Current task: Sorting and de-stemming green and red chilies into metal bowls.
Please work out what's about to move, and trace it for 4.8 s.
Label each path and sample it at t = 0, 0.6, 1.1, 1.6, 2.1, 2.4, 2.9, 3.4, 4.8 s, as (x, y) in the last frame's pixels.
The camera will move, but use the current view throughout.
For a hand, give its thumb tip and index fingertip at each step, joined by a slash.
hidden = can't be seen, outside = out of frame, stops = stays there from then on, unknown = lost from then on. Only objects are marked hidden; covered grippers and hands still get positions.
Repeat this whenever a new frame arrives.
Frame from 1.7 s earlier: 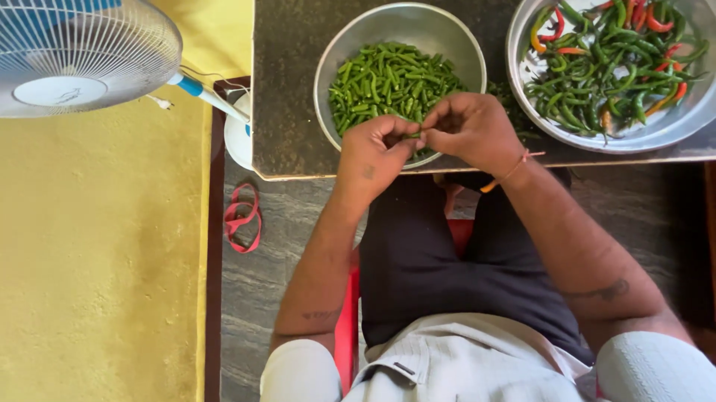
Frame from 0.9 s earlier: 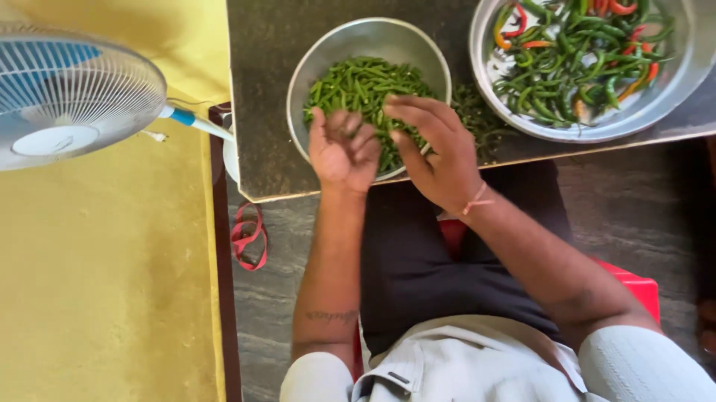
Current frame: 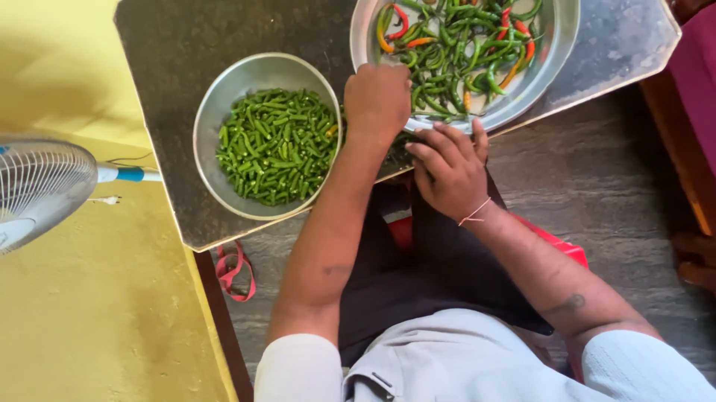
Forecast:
green chili: hidden (370, 13) (312, 139) (294, 181) (289, 184) (285, 186) (280, 189) (285, 185) hidden
left hand: (407, 84)/(402, 87) (370, 26)/(368, 19) (306, 145)/(309, 130) (292, 186)/(291, 175) (271, 187)/(274, 175) (258, 187)/(258, 167) (284, 198)/(275, 183) (287, 185)/(284, 178) (253, 140)/(247, 136)
right hand: (420, 157)/(414, 144) (428, 149)/(413, 146) (397, 146)/(385, 136) (307, 169)/(301, 162) (335, 150)/(330, 145) (314, 160)/(299, 140) (288, 193)/(276, 182) (290, 194)/(290, 188) (403, 143)/(404, 121)

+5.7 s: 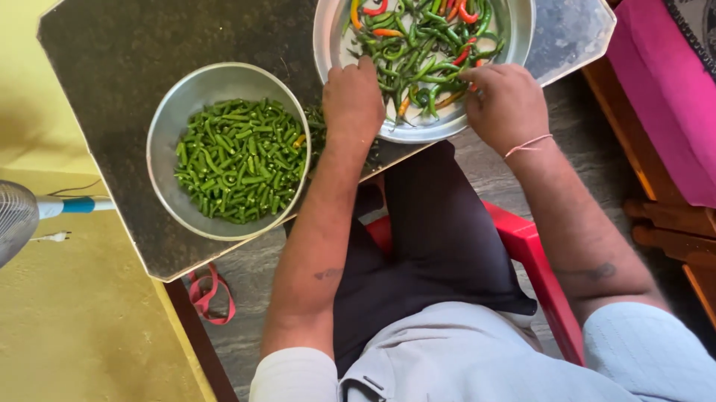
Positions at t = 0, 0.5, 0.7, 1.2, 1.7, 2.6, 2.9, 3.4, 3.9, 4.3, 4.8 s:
curled green chili: hidden (362, 49) (384, 51) (360, 65) (320, 175) (289, 193) (293, 190) (251, 177) (249, 178) (233, 170) (226, 187)
green chili: (439, 79) (426, 91) (438, 76) (460, 31) (345, 159) (300, 183) (291, 177) (277, 168) (263, 159) (244, 162) (242, 158)
left hand: (374, 93)/(363, 65) (371, 59)/(375, 61) (383, 67)/(375, 66) (380, 71)/(382, 59) (341, 167)/(326, 173) (291, 191)/(291, 176) (292, 188)/(295, 174) (266, 169)/(274, 158) (260, 169)/(255, 153) (235, 168)/(238, 157) (224, 169)/(231, 144)
right hand: (471, 95)/(462, 74) (448, 100)/(444, 85) (447, 78)/(461, 64) (460, 52)/(465, 42) (356, 169)/(367, 149) (308, 201)/(297, 176) (305, 188)/(300, 182) (324, 152)/(316, 151) (266, 170)/(259, 158) (248, 174)/(240, 169) (250, 138)/(241, 137)

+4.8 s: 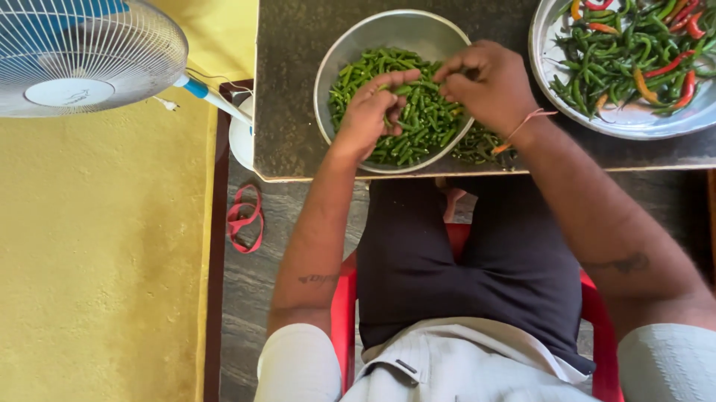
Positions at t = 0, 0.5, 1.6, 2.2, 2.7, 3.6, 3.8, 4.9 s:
curled green chili: (387, 116) (402, 95) (377, 97) (380, 98) (383, 112) (364, 90) (373, 82) (407, 104)
green chili: (429, 95) (426, 92) hidden (423, 74) (411, 101) hidden hidden hidden
left hand: (397, 99)/(416, 81) (414, 96)/(421, 78) (393, 90)/(405, 71) (390, 97)/(397, 75) (400, 111)/(398, 102) (362, 92)/(365, 56) (380, 64)/(401, 60) (409, 99)/(423, 92)
right hand: (450, 80)/(441, 76) (426, 101)/(427, 84) (450, 75)/(438, 58) (432, 74)/(421, 63) (413, 110)/(396, 90) (418, 100)/(400, 76) (401, 115)/(399, 93) (457, 79)/(458, 74)

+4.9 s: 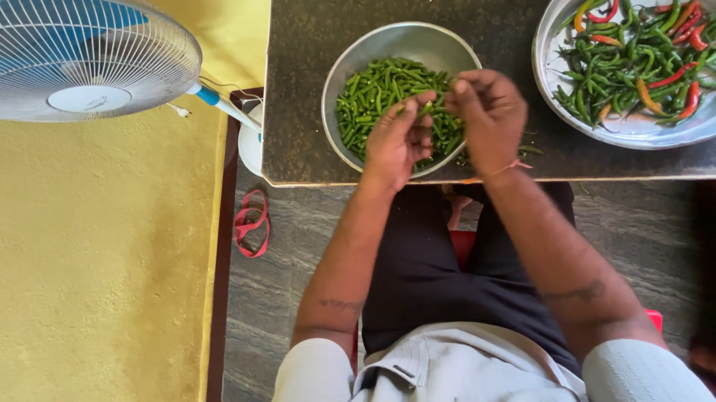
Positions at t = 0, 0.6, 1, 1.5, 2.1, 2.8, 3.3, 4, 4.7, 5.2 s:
left hand: (413, 104)/(428, 97) (414, 111)/(419, 98) (411, 106)/(415, 97) (393, 99)/(399, 84) (437, 112)/(435, 87) (581, 173)/(593, 146) (588, 169)/(581, 151) (595, 163)/(583, 149) (628, 131)/(630, 126) (620, 107)/(625, 104)
right hand: (461, 85)/(462, 80) (441, 118)/(439, 88) (428, 101)/(431, 97) (453, 94)/(446, 84) (639, 102)/(634, 86) (619, 177)/(610, 151) (651, 139)/(645, 124) (679, 134)/(678, 125) outside outside

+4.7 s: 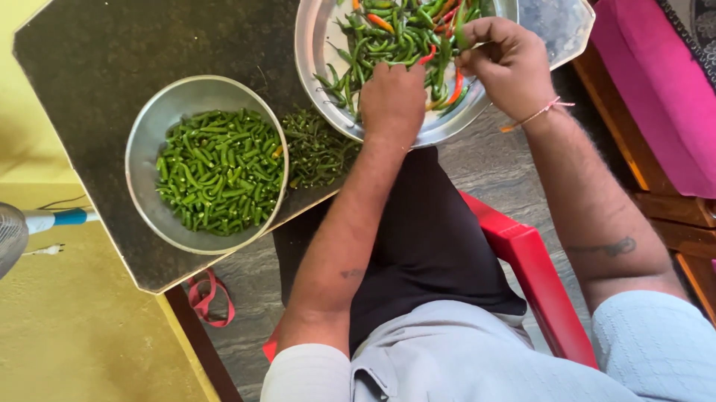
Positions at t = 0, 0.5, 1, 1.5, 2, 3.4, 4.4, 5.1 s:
bunch of green chilies: hidden (391, 65) (382, 81) (371, 104) (348, 99) (365, 146) (353, 154) (336, 150)
green chili: (461, 28) (487, 15) (427, 64) hidden hidden hidden hidden hidden
left hand: (415, 87)/(414, 80) (386, 77)/(392, 69) (384, 80)/(386, 72) (386, 110)/(388, 101) (364, 106)/(355, 74) (378, 145)/(377, 135) (363, 147)/(367, 141) (353, 152)/(346, 134)
right hand: (469, 57)/(463, 40) (488, 39)/(474, 30) (439, 69)/(443, 63) (486, 48)/(471, 42) (467, 38)/(465, 40) (420, 91)/(415, 82) unknown

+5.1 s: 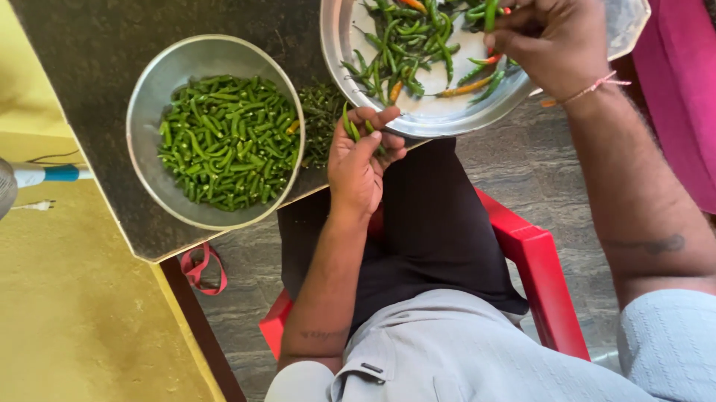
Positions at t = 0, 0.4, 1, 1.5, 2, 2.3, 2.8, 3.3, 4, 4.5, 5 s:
bunch of green chilies: (358, 130) (368, 127) (359, 133) (350, 139) (359, 110) (336, 118) (324, 142) (347, 141) (408, 111) (318, 160) (309, 168)
long green chili: hidden hidden hidden hidden hidden hidden (437, 27) (462, 44) hidden hidden hidden
left hand: (376, 134)/(370, 113) (381, 126)/(379, 109) (369, 125)/(372, 116) (364, 128)/(365, 123) (381, 100)/(365, 94) (354, 108)/(340, 93) (336, 117)/(340, 115) (365, 122)/(358, 113) (428, 102)/(425, 79) (312, 148)/(310, 117) (311, 151)/(309, 139)
right hand: (492, 38)/(498, 19) (402, 151)/(399, 139) (429, 73)/(429, 66) (425, 77)/(423, 67) (430, 71)/(445, 63) (426, 79)/(418, 63) (481, 26)/(476, 18) (470, 57)/(480, 48) (444, 96)/(448, 82) (371, 123)/(367, 111) (370, 171)/(357, 150)

